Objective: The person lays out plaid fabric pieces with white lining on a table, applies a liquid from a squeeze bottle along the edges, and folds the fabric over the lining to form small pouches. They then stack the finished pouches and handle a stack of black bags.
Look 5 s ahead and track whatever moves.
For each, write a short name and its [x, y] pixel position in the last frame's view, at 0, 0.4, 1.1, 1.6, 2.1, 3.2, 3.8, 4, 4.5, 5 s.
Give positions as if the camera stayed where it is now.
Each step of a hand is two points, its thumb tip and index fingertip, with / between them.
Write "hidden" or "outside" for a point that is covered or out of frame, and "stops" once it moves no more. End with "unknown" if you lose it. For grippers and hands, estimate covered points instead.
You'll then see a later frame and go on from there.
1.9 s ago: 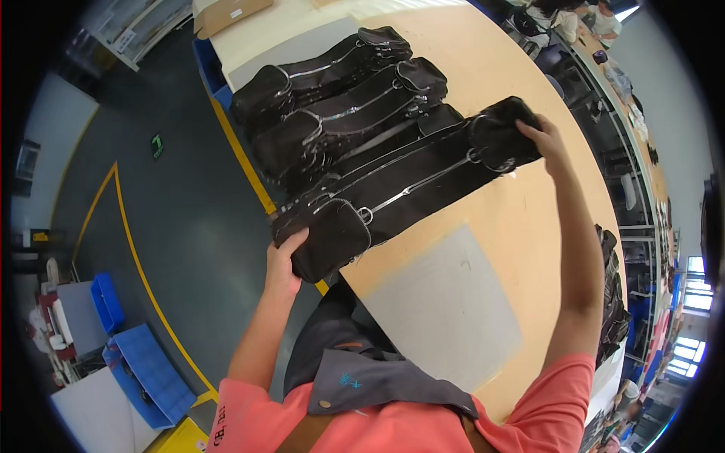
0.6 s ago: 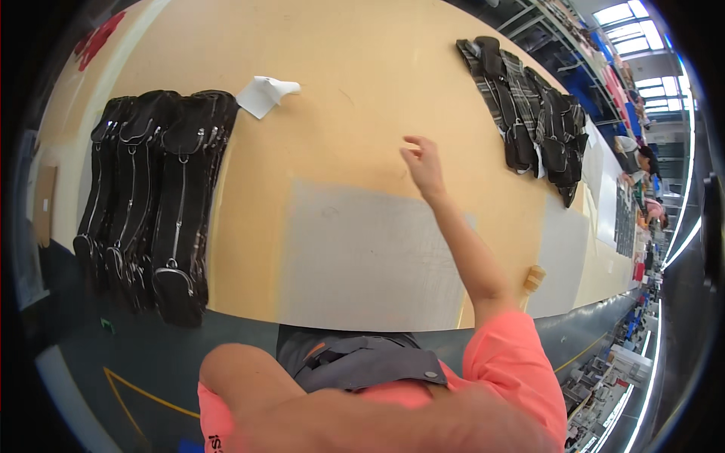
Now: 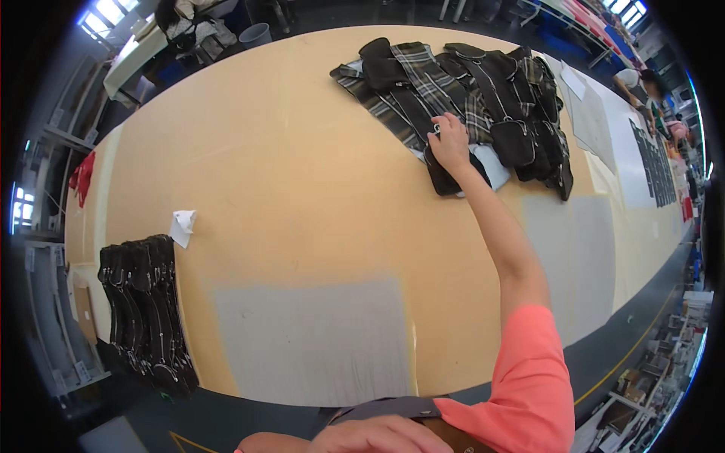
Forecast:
plaid piece with white lining: [436, 85] [433, 87] [369, 159] [383, 171] [383, 392] [327, 377] [331, 379] stops
plaid piece with white lining: [415, 113] [415, 113] [353, 199] [356, 206] [356, 206] [356, 206] [356, 206] [356, 206] [356, 206] [358, 199]
plaid piece with white lining: [385, 111] [385, 111] [325, 219] [332, 222] stops
left hand: outside [390, 368]/[411, 350] [435, 442]/[450, 420] [327, 356]/[333, 341] [340, 352]/[342, 333] [260, 372]/[244, 361] [252, 372]/[247, 370] [271, 381]/[271, 376] [330, 375]/[326, 371] [331, 381]/[323, 372]
right hand: [431, 135]/[436, 119] [429, 102]/[453, 94] [369, 162]/[378, 149] [375, 154]/[382, 142] [456, 395]/[463, 385] [387, 368]/[426, 351] [437, 355]/[433, 353] [446, 348]/[440, 347] [348, 372]/[349, 364] [436, 239]/[438, 222]

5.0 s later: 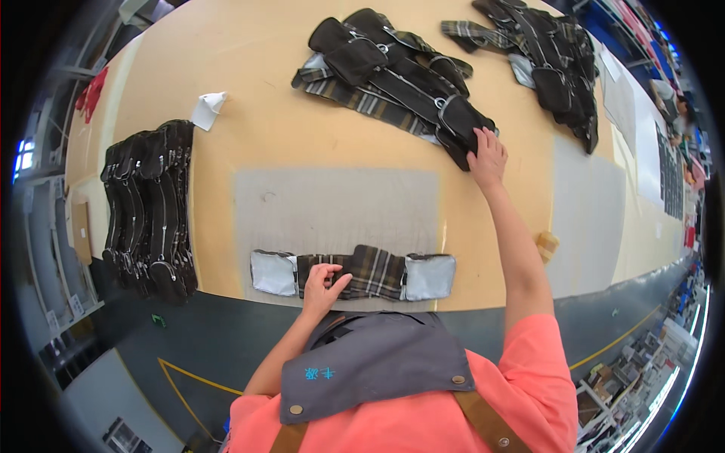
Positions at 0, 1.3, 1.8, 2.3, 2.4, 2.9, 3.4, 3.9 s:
plaid piece with white lining: [408, 91] [354, 167] [352, 226] [351, 230] [344, 235] [337, 239] [353, 236] [357, 234]
left hand: [347, 278]/[339, 269] [270, 221]/[281, 202] [255, 211]/[254, 205] [256, 226]/[245, 211] [256, 225]/[246, 211] [252, 222]/[249, 219] [350, 223]/[344, 219] [355, 232]/[347, 223]

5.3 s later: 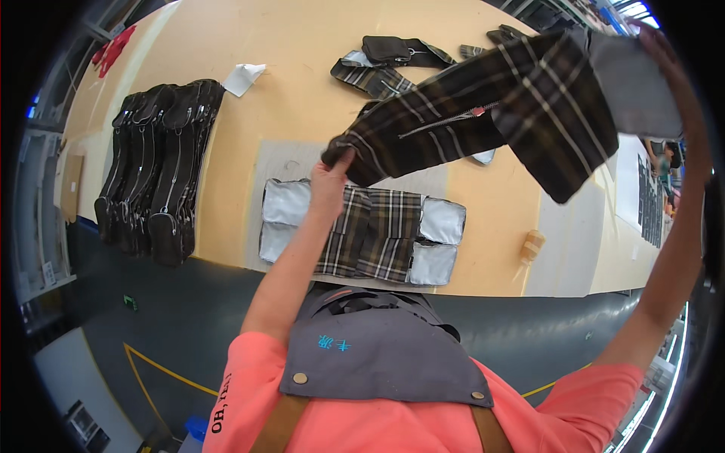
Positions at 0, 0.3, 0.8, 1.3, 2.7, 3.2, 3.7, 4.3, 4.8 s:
plaid piece with white lining: [470, 108] [412, 153] [367, 168] [363, 164] [378, 166] stops
plaid piece with white lining: [434, 52] [434, 52] [434, 52] [434, 52] [434, 52] [417, 41] [454, 31] [472, 18] [465, 9]
plaid piece with white lining: [391, 86] [391, 86] [391, 86] [391, 86] [391, 86] [391, 86] [391, 86] [434, 119] [447, 86]
left hand: [353, 151]/[352, 142] [301, 140]/[302, 136] [277, 155]/[266, 142] [282, 147]/[277, 146] unknown
right hand: [634, 52]/[619, 43] [533, 143]/[530, 135] [452, 172]/[463, 159] [424, 178]/[427, 175] [449, 85]/[453, 75] [399, 68]/[396, 52] [490, 30]/[491, 25] [451, 152]/[451, 141] [410, 90]/[415, 75]

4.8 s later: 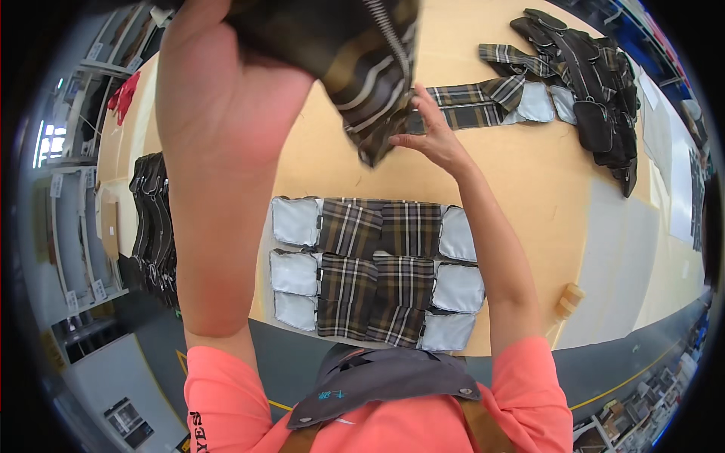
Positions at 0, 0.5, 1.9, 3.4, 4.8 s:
plaid piece with white lining: [362, 45] [381, 148] [401, 172] stops
plaid piece with white lining: [467, 105] [467, 105] [440, 109] [402, 123] [403, 119]
left hand: outside [265, 158]/[275, 151] [381, 143]/[357, 123] [313, 120]/[303, 109] [469, 173]/[476, 156]
right hand: [397, 136]/[402, 111] [510, 124]/[508, 125] [478, 114]/[494, 99] [416, 128]/[421, 120] [580, 288]/[595, 291]

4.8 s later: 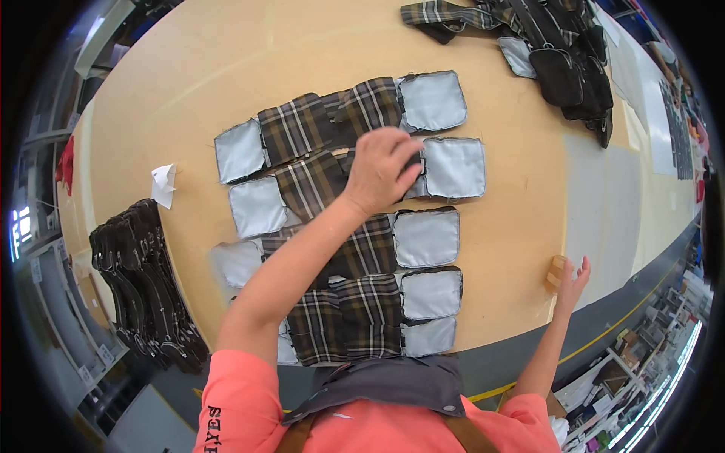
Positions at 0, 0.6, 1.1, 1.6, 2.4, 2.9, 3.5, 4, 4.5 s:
amber squeeze bottle: [556, 274] [575, 267] [571, 153] [469, 90] [425, 87] [420, 93] [423, 94] [522, 124] [457, 167]
left hand: [417, 169]/[421, 147] [379, 185]/[382, 166] [379, 144]/[383, 114] [381, 140]/[383, 115] [378, 132]/[376, 114] unknown
right hand: [568, 260]/[585, 258] [591, 260]/[582, 248] [571, 172]/[564, 145] [510, 98]/[496, 88] [460, 92]/[472, 74] [455, 102]/[473, 77] [459, 102]/[474, 81] [579, 140]/[550, 113] [488, 179]/[497, 151]

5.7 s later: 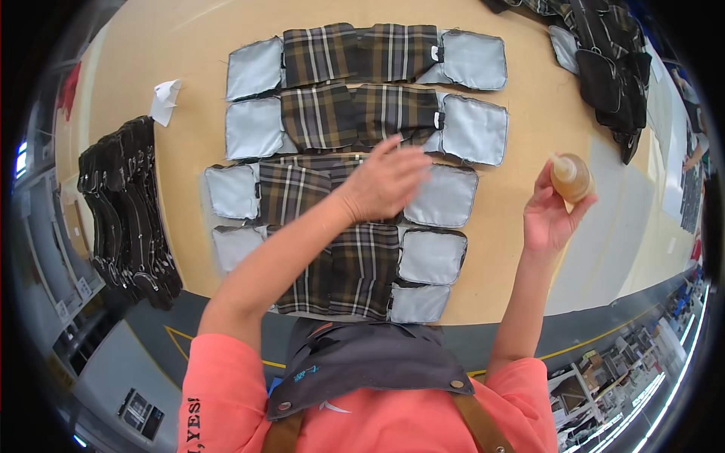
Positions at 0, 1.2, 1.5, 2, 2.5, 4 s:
amber squeeze bottle: [571, 178] [466, 212] [465, 208] [518, 214] [469, 278] [563, 353]
left hand: [414, 188]/[425, 173] [384, 219]/[390, 203] unknown
right hand: [592, 196]/[566, 163] [465, 230]/[488, 195] [460, 228]/[488, 191] [542, 232]/[514, 202] [477, 297]/[490, 262] [561, 376]/[570, 340]

